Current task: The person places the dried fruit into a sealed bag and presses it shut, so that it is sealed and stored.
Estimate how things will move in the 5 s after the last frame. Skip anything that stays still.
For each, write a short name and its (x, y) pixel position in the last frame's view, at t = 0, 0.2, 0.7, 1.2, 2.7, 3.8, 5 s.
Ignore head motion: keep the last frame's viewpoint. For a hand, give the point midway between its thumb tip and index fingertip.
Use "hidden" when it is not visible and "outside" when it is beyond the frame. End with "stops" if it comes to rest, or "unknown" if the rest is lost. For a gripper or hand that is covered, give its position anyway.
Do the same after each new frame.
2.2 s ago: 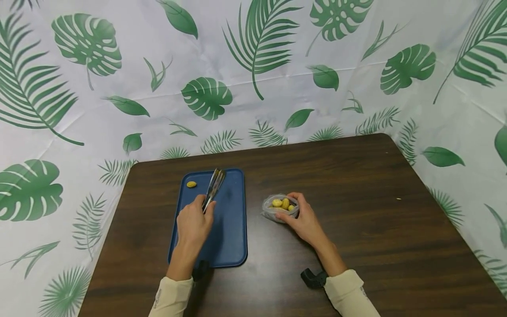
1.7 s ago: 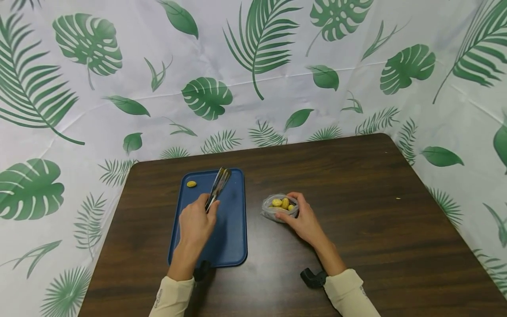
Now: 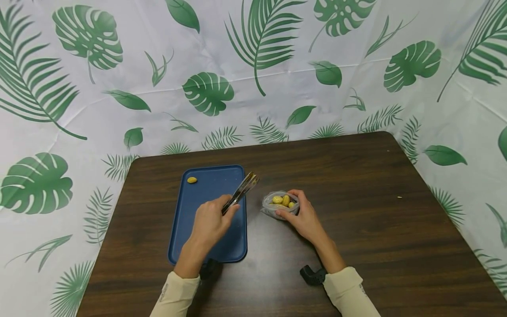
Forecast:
metal tongs: (236, 196) (240, 198) (250, 201) (260, 204) (250, 197) (229, 192) (200, 192)
yellow dried fruit: (253, 178) (258, 179) (267, 183) (277, 188) hidden hidden hidden
left hand: (239, 204) (243, 205) (252, 207) (260, 211) (254, 203) (231, 201) (205, 200)

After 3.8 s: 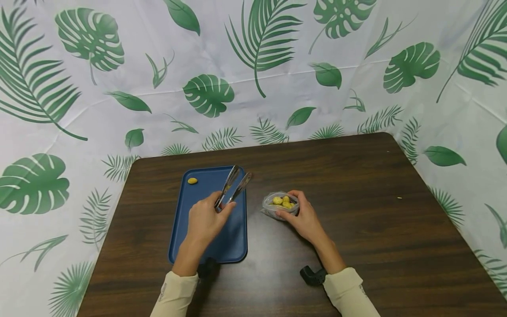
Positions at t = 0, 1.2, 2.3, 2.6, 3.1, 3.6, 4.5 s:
metal tongs: (229, 193) (201, 193) (186, 197) stops
left hand: (231, 201) (205, 200) (188, 201) stops

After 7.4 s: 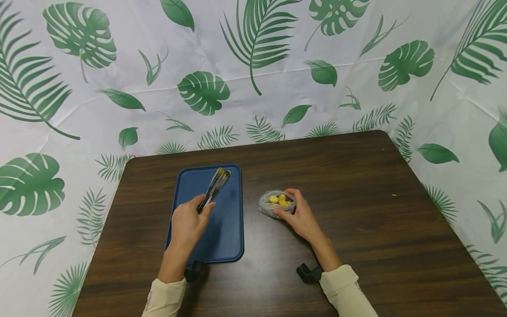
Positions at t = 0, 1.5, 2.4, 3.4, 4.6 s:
metal tongs: (212, 192) (238, 197) (251, 203) (261, 203) (239, 196)
yellow dried fruit: (223, 173) (253, 179) (268, 185) (279, 187) hidden
left hand: (213, 200) (239, 207) (252, 210) (262, 211) (242, 205)

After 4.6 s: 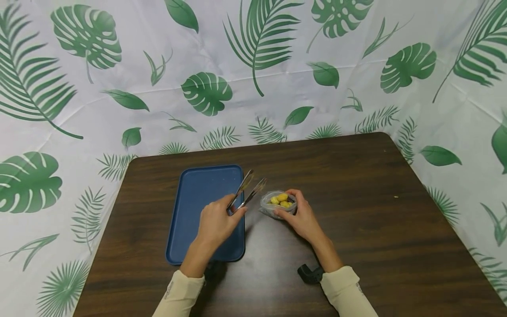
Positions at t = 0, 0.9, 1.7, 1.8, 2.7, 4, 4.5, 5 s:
metal tongs: (241, 196) (223, 195) (210, 195) (207, 195) (183, 197) (158, 204) (155, 209) (155, 212)
left hand: (244, 205) (227, 203) (213, 203) (211, 203) (187, 202) (164, 208) (161, 213) (162, 200)

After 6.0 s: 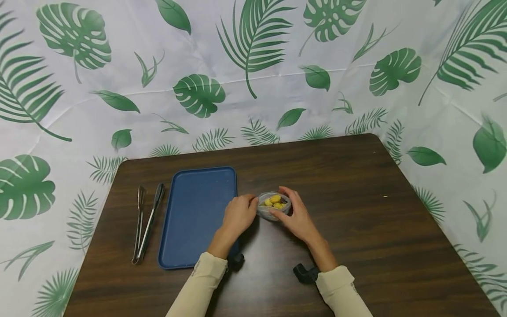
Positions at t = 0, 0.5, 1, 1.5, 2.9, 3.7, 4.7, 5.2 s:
clear zip bag with dried fruit: (274, 206) (273, 206) (273, 207) (267, 206) (264, 204) (269, 197) (272, 190) (271, 184)
left hand: (261, 200) (263, 201) (264, 201) (257, 201) (251, 196) (255, 182) (251, 172) (242, 162)
right hand: (279, 198) (290, 200) (291, 202) (283, 203) (283, 202) (298, 194) (283, 211) (294, 216)

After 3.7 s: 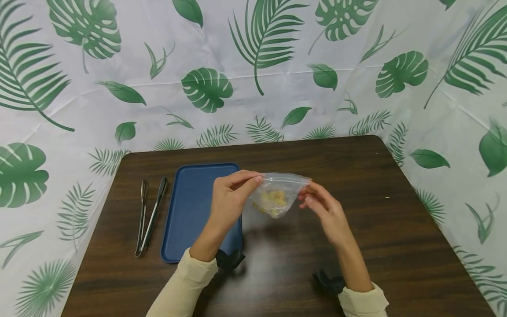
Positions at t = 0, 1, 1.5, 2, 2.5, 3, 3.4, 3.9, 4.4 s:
clear zip bag with dried fruit: (276, 194) (280, 186) (280, 180) (288, 189) (282, 194) (284, 189) (288, 189) (279, 217) (272, 237)
left hand: (264, 178) (260, 168) (253, 157) (275, 167) (263, 167) (267, 203) (263, 216) (262, 209) (262, 228)
right hand: (305, 191) (290, 208) (300, 214) (301, 211) (307, 186) (311, 178) (318, 174) (302, 202) (297, 227)

